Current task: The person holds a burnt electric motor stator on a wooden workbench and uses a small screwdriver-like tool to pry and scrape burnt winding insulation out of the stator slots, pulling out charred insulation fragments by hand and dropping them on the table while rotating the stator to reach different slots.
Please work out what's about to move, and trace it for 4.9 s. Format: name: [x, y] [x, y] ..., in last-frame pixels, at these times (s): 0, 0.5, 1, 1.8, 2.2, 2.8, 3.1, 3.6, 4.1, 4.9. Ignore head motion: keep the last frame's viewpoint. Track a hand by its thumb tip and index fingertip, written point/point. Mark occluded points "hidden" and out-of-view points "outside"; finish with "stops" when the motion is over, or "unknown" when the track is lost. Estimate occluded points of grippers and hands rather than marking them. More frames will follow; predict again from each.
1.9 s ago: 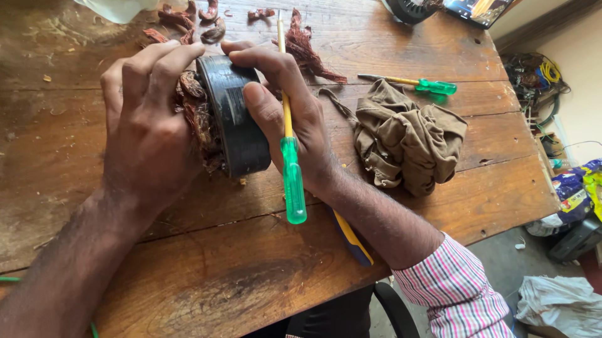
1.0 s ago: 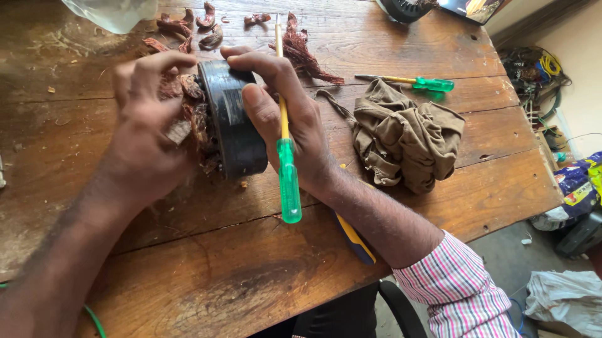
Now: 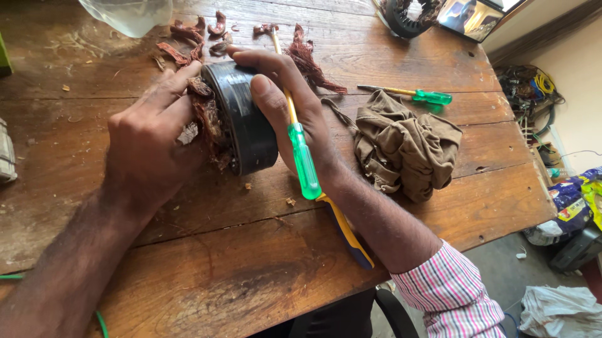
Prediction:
black motor stator with burnt copper windings: [234, 117] [230, 104] [240, 102] [228, 108] stops
long screwdriver with green handle and yellow shaft: [293, 120] [270, 147] [297, 112] [283, 138] [284, 138] [286, 139] [283, 131] [278, 129] [281, 132] [282, 133]
left hand: [210, 125]/[203, 90] [206, 135]/[214, 111] [203, 126]/[219, 116] [216, 135]/[221, 114] [209, 145]/[209, 129] [221, 135]/[200, 120] [203, 129]/[195, 112] [199, 117]/[189, 98] [218, 140]/[194, 120] [204, 136]/[190, 122]
right hand: [258, 82]/[242, 65] [212, 150]/[239, 64] [241, 120]/[245, 42] [222, 149]/[237, 69] [224, 149]/[237, 69] [227, 151]/[240, 72] [220, 138]/[237, 55] stops

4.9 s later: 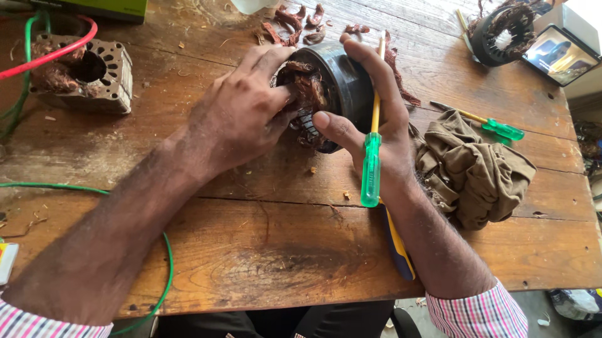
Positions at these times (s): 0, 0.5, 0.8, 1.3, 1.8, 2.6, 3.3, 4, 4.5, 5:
left hand: [288, 116]/[279, 101] [299, 117]/[294, 90] [299, 108]/[294, 103] [306, 157]/[304, 115] [294, 123]/[302, 108] [237, 43]/[238, 64] [275, 86]/[276, 78] [280, 101]/[272, 56] [295, 89]/[298, 70] [311, 146]/[299, 122]

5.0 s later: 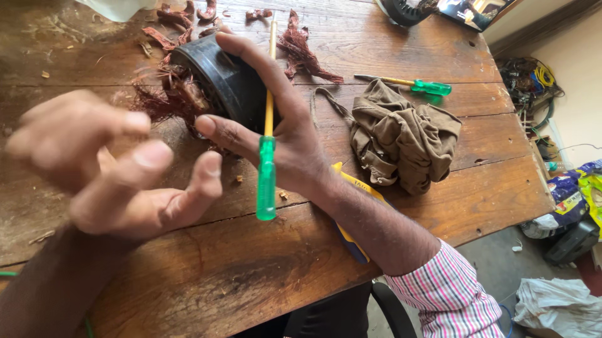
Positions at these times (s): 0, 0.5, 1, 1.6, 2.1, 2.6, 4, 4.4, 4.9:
black motor stator with burnt copper windings: [218, 92] [222, 95] [212, 86] [216, 87] [223, 85] stops
long screwdriver with green handle and yellow shaft: [269, 130] [280, 126] [299, 121] [361, 184] [317, 180] [315, 181] [313, 180] [319, 163] [318, 178]
left hand: [208, 158]/[163, 140] [248, 143]/[201, 83] [209, 134]/[163, 46] [229, 144]/[193, 52] [228, 131]/[225, 115] [219, 127]/[216, 95] [219, 134]/[203, 128] [224, 122]/[214, 116] [220, 129]/[206, 113]
right hand: [205, 132]/[228, 52] [220, 106]/[230, 53] [253, 87]/[273, 71] [313, 146]/[302, 131] [268, 153]/[268, 138] [272, 156]/[263, 139] [274, 155]/[259, 141] [270, 140]/[257, 131] [278, 147]/[261, 130]

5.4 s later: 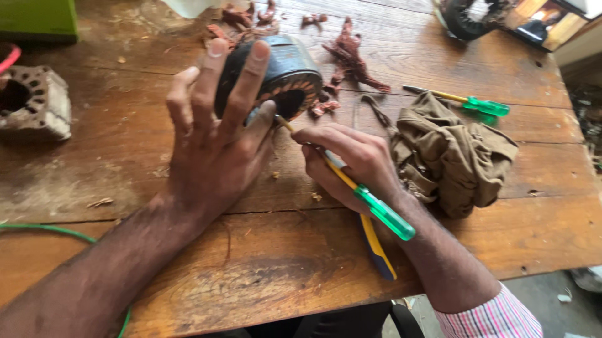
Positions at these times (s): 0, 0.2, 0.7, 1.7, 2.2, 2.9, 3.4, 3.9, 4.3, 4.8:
long screwdriver with green handle and yellow shaft: [349, 182] [349, 180] [354, 181] [355, 188] [344, 194] [352, 191] [341, 194] [346, 197] [345, 194] [340, 190]
left hand: [266, 134]/[261, 109] [268, 135]/[259, 111] [263, 135]/[256, 101] [269, 126]/[267, 120] [274, 127]/[264, 117] [269, 130]/[263, 122] [269, 127]/[264, 110] [275, 129]/[262, 111] [278, 131]/[269, 123] [267, 127]/[273, 105]
right hand: [307, 151]/[297, 134] [308, 151]/[297, 134] [317, 138]/[309, 123] [312, 159]/[302, 144] [307, 160]/[292, 143] [312, 158]/[298, 145] [306, 152]/[294, 140] [311, 165]/[295, 151] [307, 165]/[293, 149] [313, 153]/[290, 135]

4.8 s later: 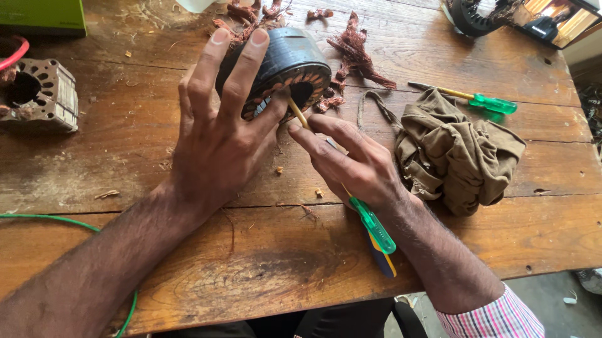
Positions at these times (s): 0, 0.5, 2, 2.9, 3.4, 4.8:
long screwdriver with green handle and yellow shaft: [343, 185] [347, 188] [378, 163] [354, 183] [352, 178] [338, 181]
left hand: [271, 122]/[277, 99] [271, 126]/[254, 105] [269, 125]/[272, 84] [276, 122]/[274, 112] [273, 123]/[267, 99] [268, 124]/[275, 85]
right hand: [316, 148]/[293, 129] [313, 152]/[303, 135] [330, 127]/[320, 110] [309, 152]/[301, 140] [311, 148]/[295, 132] [309, 143]/[303, 112]

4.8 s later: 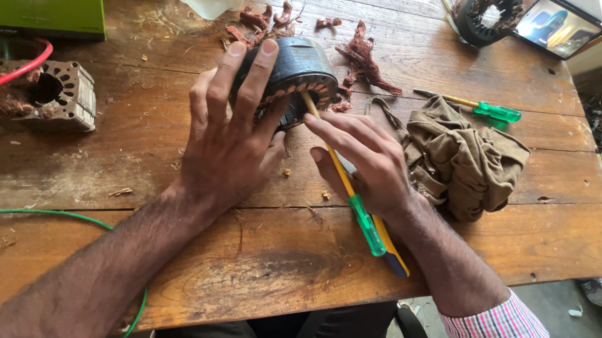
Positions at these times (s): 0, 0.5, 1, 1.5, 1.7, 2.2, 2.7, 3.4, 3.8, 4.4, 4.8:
black motor stator with burnt copper windings: [287, 83] [286, 84] [286, 89] [294, 91] [292, 93] [292, 93] [292, 95] [297, 95] [291, 94] [298, 93] [293, 93]
long screwdriver with green handle and yellow shaft: [346, 184] [380, 198] [368, 167] [360, 158] stops
left hand: [278, 128]/[287, 91] [257, 79]/[238, 48] [281, 138]/[300, 111] [298, 137]/[282, 94] [280, 134]/[259, 96] [280, 135]/[264, 133] [281, 148]/[264, 121] [270, 155]/[264, 139] [257, 152]/[233, 159] [282, 136]/[264, 122] [296, 137]/[282, 133]
right hand: [318, 147]/[313, 116] [339, 150]/[338, 141] [322, 140]/[346, 86] [310, 142]/[344, 78] [309, 144]/[345, 76] [308, 146]/[345, 76] [307, 146]/[345, 75] [312, 144]/[346, 77] [315, 139]/[343, 77] [313, 140]/[343, 77] [310, 141]/[342, 78]

